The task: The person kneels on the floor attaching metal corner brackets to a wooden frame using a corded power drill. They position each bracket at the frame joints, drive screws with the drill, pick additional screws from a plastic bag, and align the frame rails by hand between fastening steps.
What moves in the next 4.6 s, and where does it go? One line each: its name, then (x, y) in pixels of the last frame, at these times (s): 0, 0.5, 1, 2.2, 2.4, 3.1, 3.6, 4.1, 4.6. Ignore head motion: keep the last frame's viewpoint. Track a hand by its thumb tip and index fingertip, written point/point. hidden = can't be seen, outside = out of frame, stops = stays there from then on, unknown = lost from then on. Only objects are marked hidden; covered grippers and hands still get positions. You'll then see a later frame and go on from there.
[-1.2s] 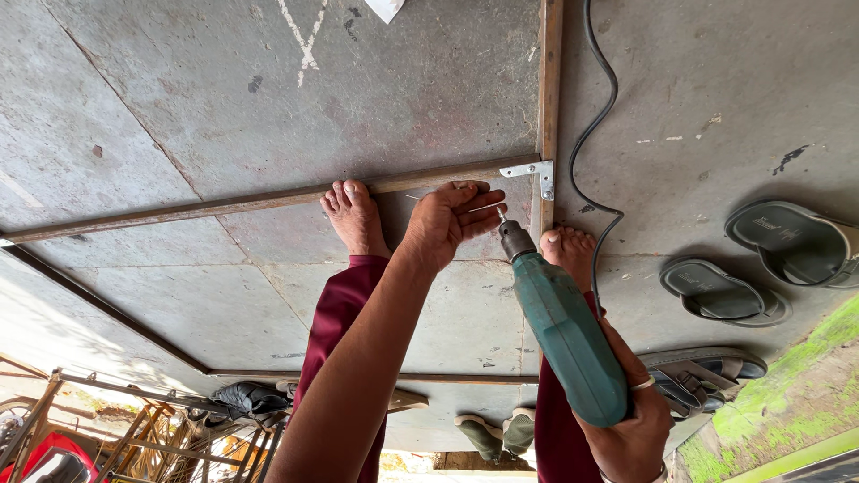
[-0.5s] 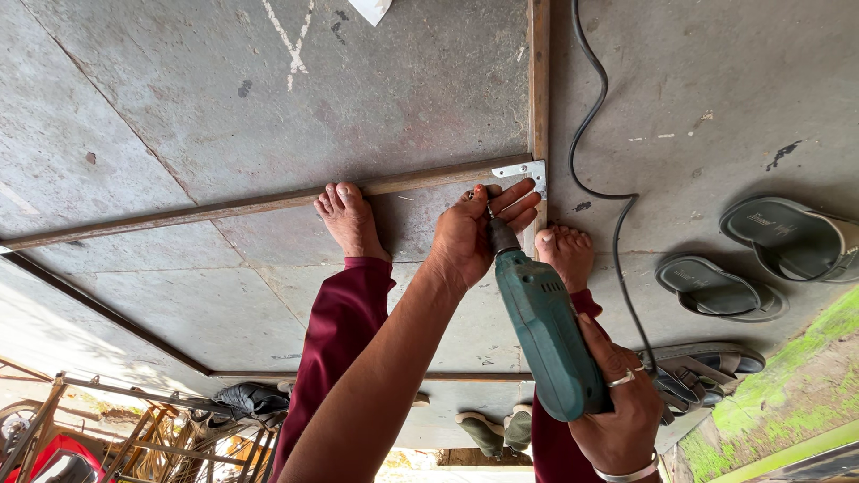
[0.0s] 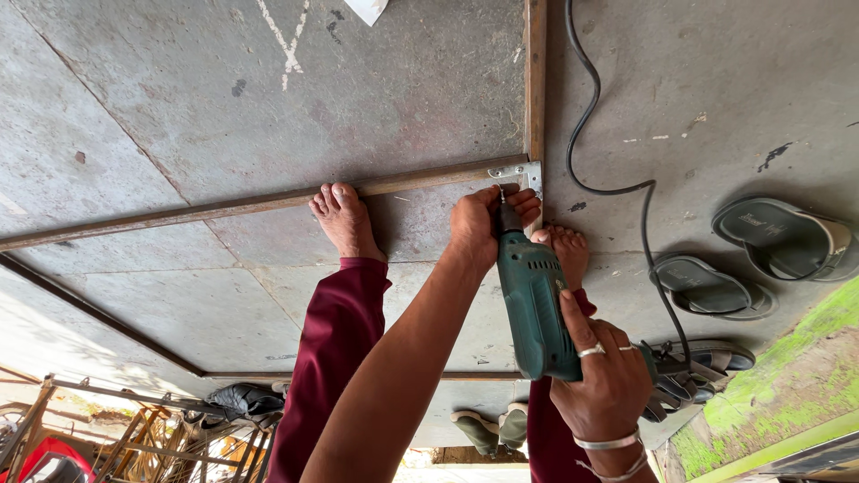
teal corded power drill: (537, 298) (530, 288) (514, 283) (511, 265) (512, 267) (584, 342) (575, 343) (568, 337) (548, 310)
small metal screw: (501, 190) (501, 180) (497, 177) (496, 172) stops
small metal screw: hidden hidden hidden hidden hidden (497, 184) (500, 202) (508, 213) (523, 192)
left hand: (486, 189)/(514, 188) (489, 185)/(518, 185) (476, 234)/(490, 241) (463, 211)/(473, 215) (455, 199)/(465, 181) (489, 178)/(492, 177) (498, 189)/(506, 199) (506, 199)/(511, 205) (512, 188)/(511, 194)
right hand: (546, 352)/(568, 291) (545, 347)/(562, 282) (540, 351)/(540, 271) (547, 324)/(537, 250) (535, 322)/(543, 257) (584, 402)/(626, 346) (577, 400)/(620, 345) (568, 393)/(610, 339) (561, 370)/(585, 307)

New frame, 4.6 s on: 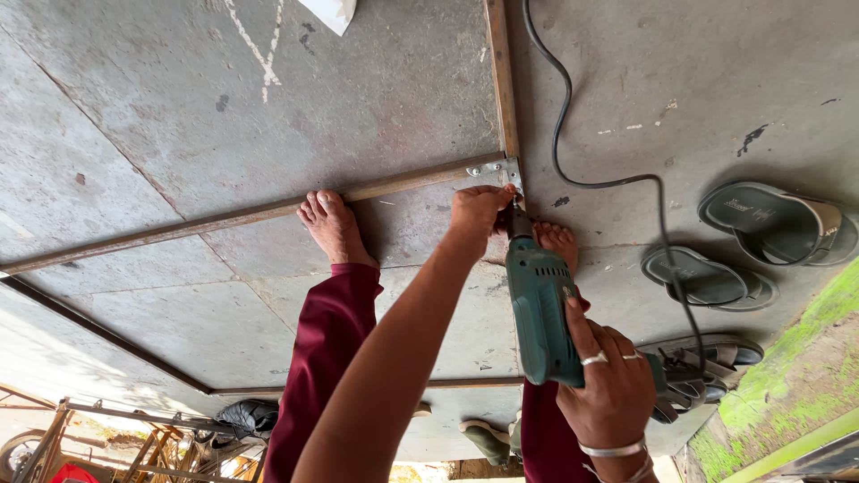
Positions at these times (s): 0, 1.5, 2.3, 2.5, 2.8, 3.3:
teal corded power drill: (541, 306) (526, 281) (518, 263) (528, 270) (535, 291) (673, 51)
left hand: (503, 189)/(503, 195) (551, 248)/(519, 258) (546, 226)/(517, 238) (542, 237)/(512, 240) (542, 291)/(512, 243) (515, 325)/(511, 306)
right hand: (558, 367)/(576, 300) (546, 340)/(557, 272) (543, 324)/(546, 250) (534, 340)/(564, 245) (524, 358)/(573, 252) (650, 160)/(722, 33)

